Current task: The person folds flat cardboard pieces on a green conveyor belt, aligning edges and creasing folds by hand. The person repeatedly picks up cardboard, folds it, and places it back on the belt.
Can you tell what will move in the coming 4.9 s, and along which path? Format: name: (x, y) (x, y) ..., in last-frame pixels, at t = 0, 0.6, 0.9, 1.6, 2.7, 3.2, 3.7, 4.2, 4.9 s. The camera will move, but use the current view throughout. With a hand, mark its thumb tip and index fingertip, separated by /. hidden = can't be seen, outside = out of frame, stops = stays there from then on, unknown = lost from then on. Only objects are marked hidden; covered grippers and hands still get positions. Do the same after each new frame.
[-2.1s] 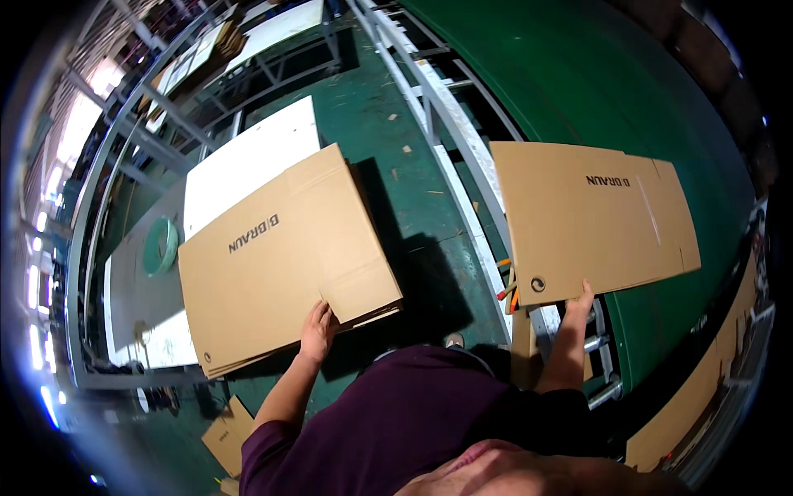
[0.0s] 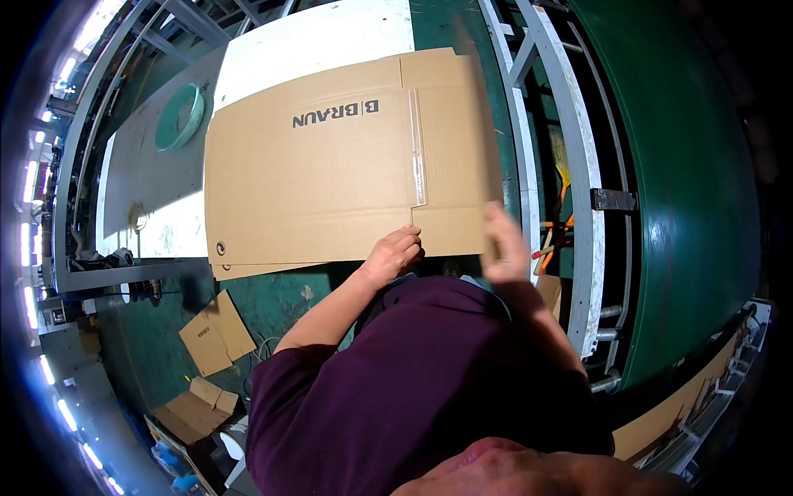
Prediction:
flat brown B|BRAUN cardboard blank: (353, 167) (352, 166) (355, 168) (361, 195) (356, 167) (358, 168) (352, 170) (355, 183) (356, 169)
left hand: (417, 255)/(416, 251) (417, 261)/(416, 253) (311, 202)/(303, 188) (193, 170)/(198, 185) (392, 243)/(395, 220) (429, 249)/(429, 244) (421, 252)/(420, 247) (430, 259)/(429, 250) (426, 248)/(427, 226)
right hand: (496, 242)/(499, 217) (441, 255)/(432, 230) (454, 176)/(476, 145) (465, 121)/(480, 117) (456, 192)/(479, 162) (461, 227)/(487, 193) (475, 188)/(494, 161) (474, 175)/(493, 171) (426, 207)/(439, 175)

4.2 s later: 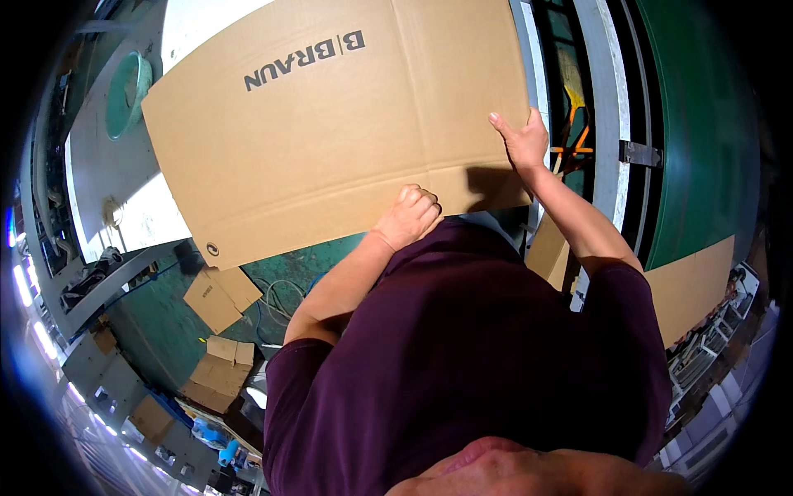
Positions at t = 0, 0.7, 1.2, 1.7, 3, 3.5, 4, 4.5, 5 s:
flat brown B|BRAUN cardboard blank: (337, 124) (336, 106) (341, 81) (341, 81) (341, 81) (341, 81) (341, 81) hidden hidden
flat brown B|BRAUN cardboard blank: hidden hidden (669, 343) (669, 343) (746, 316) (655, 121) (636, 124) (437, 136) (395, 140)
left hand: (439, 217)/(438, 208) (433, 205)/(434, 182) (414, 199)/(416, 178) (377, 166)/(372, 149) (471, 121)/(467, 106) (390, 189)/(387, 171) (411, 203)/(413, 187) (435, 208)/(432, 190) (412, 274)/(413, 261)
right hand: (491, 116)/(513, 110) (432, 156)/(447, 116) (528, 187)/(538, 175) (627, 274)/(636, 276) (734, 344)/(729, 352) (631, 172)/(626, 166) (556, 196)/(551, 166) (432, 227)/(427, 209) (460, 231)/(452, 220)

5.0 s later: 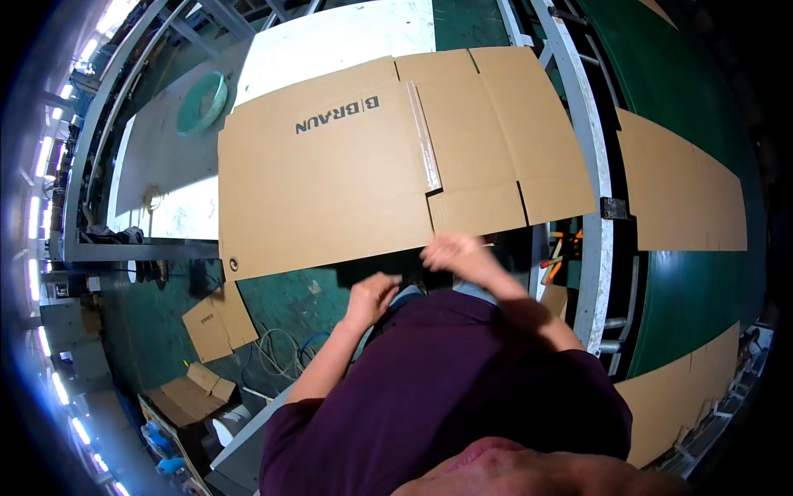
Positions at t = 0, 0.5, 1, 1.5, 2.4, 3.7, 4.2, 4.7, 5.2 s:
flat brown B|BRAUN cardboard blank: (396, 167) (407, 164) (353, 165) (363, 173) (358, 164) (369, 155) stops
flat brown B|BRAUN cardboard blank: hidden hidden hidden (693, 307) (693, 307) (693, 307) (693, 122) (686, 82) (641, 58)
left hand: (399, 293)/(401, 279) (426, 251)/(429, 237) (417, 246)/(418, 230) (220, 201)/(218, 215) (224, 171)/(219, 181) (413, 258)/(415, 252) (394, 270)/(400, 264) (403, 267)/(407, 260) (398, 272)/(404, 265)
right hand: (443, 249)/(438, 243) (566, 183)/(565, 163) (442, 203)/(450, 186) (470, 129)/(496, 111) (463, 132)/(490, 120) (571, 204)/(593, 191) (630, 157)/(630, 155) (734, 116)/(739, 126) (603, 117)/(604, 125)

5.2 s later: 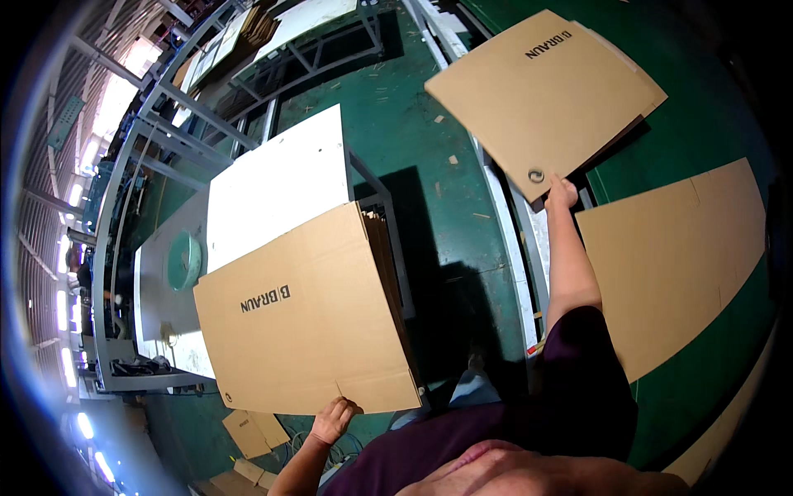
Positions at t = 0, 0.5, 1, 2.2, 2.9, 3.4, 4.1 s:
flat brown B|BRAUN cardboard blank: (545, 99) (265, 275) (261, 381) (289, 394) (282, 360) (290, 354) (298, 345)
left hand: (351, 415)/(354, 411) (358, 410)/(359, 400) (373, 397)/(371, 386) (372, 415)/(368, 404) (377, 415)/(371, 399) (379, 416)/(375, 401) (376, 415)/(370, 395)
right hand: (548, 171)/(552, 181) (430, 251)/(435, 228) (383, 398)/(382, 377) (511, 337)/(514, 309) (387, 357)/(395, 336) (423, 340)/(438, 331) (418, 338)/(440, 330)

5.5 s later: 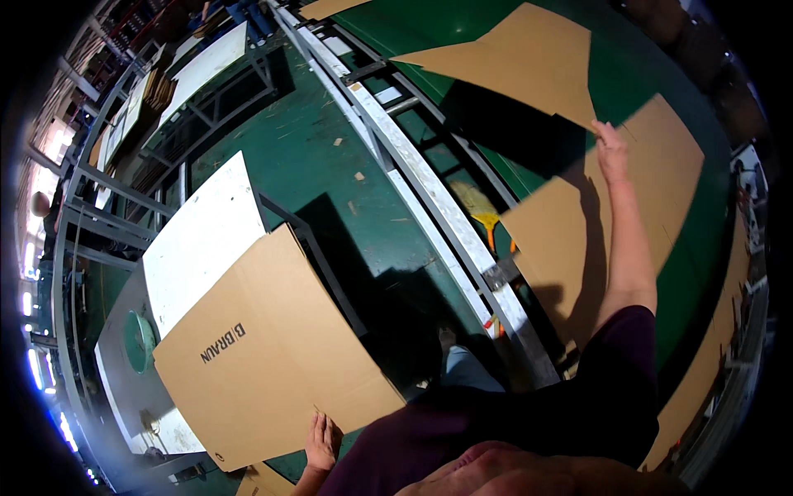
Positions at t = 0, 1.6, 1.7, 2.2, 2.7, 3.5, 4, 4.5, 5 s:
flat brown B|BRAUN cardboard blank: (527, 62) outside (268, 473) (261, 425) (254, 445) (236, 431) (233, 412) (258, 368) (262, 363)
left hand: (334, 435)/(327, 419) (340, 420)/(330, 407) (346, 411)/(334, 400) (359, 436)/(353, 425) (338, 438)/(332, 430) (343, 434)/(337, 433) (321, 422)/(304, 401) (180, 394)/(180, 399) (170, 397)/(182, 410)
right hand: (597, 138)/(592, 122) (380, 397)/(373, 374) (385, 412)/(369, 400) (311, 453)/(315, 458) (447, 325)/(451, 300) (335, 407)/(322, 389) (333, 348)/(342, 317) (330, 306)/(339, 287) (311, 310)/(332, 279)

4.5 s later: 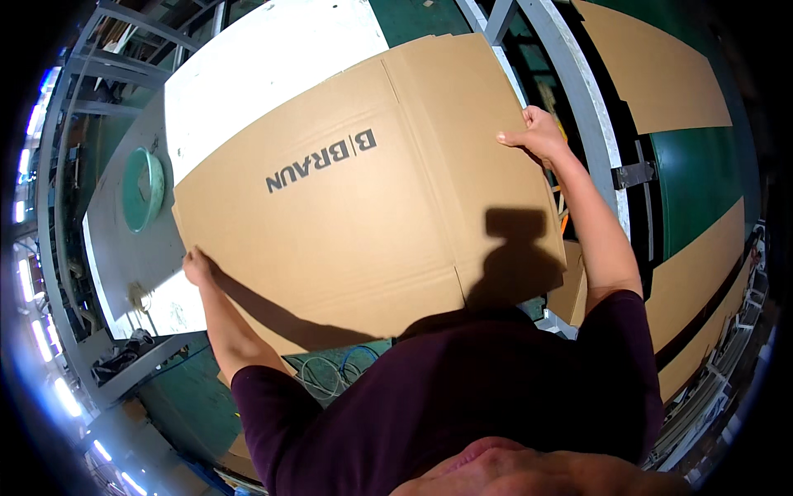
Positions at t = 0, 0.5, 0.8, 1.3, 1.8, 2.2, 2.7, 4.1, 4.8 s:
flat brown B|BRAUN cardboard blank: (365, 198) (366, 198) (364, 197) (384, 203) (409, 215) (409, 215) (409, 215) (409, 215) hidden
flat brown B|BRAUN cardboard blank: hidden hidden (708, 320) (708, 320) (708, 320) (688, 208) (742, 212) (561, 350) (551, 353)
left hand: (193, 245)/(191, 254) (178, 251)/(190, 269) (186, 245)/(193, 262) (471, 300)/(468, 267) (441, 305)/(440, 294) (432, 299)/(430, 292) (440, 296)/(439, 287) (446, 292)/(448, 277) (487, 325)/(500, 311)
right hand: (501, 137)/(510, 121) (485, 133)/(510, 109) (480, 130)/(509, 108) (465, 131)/(500, 104) (621, 200)/(631, 190) (645, 304)/(654, 294) (757, 323)/(758, 318) (489, 286)/(476, 281) (592, 248)/(580, 236)

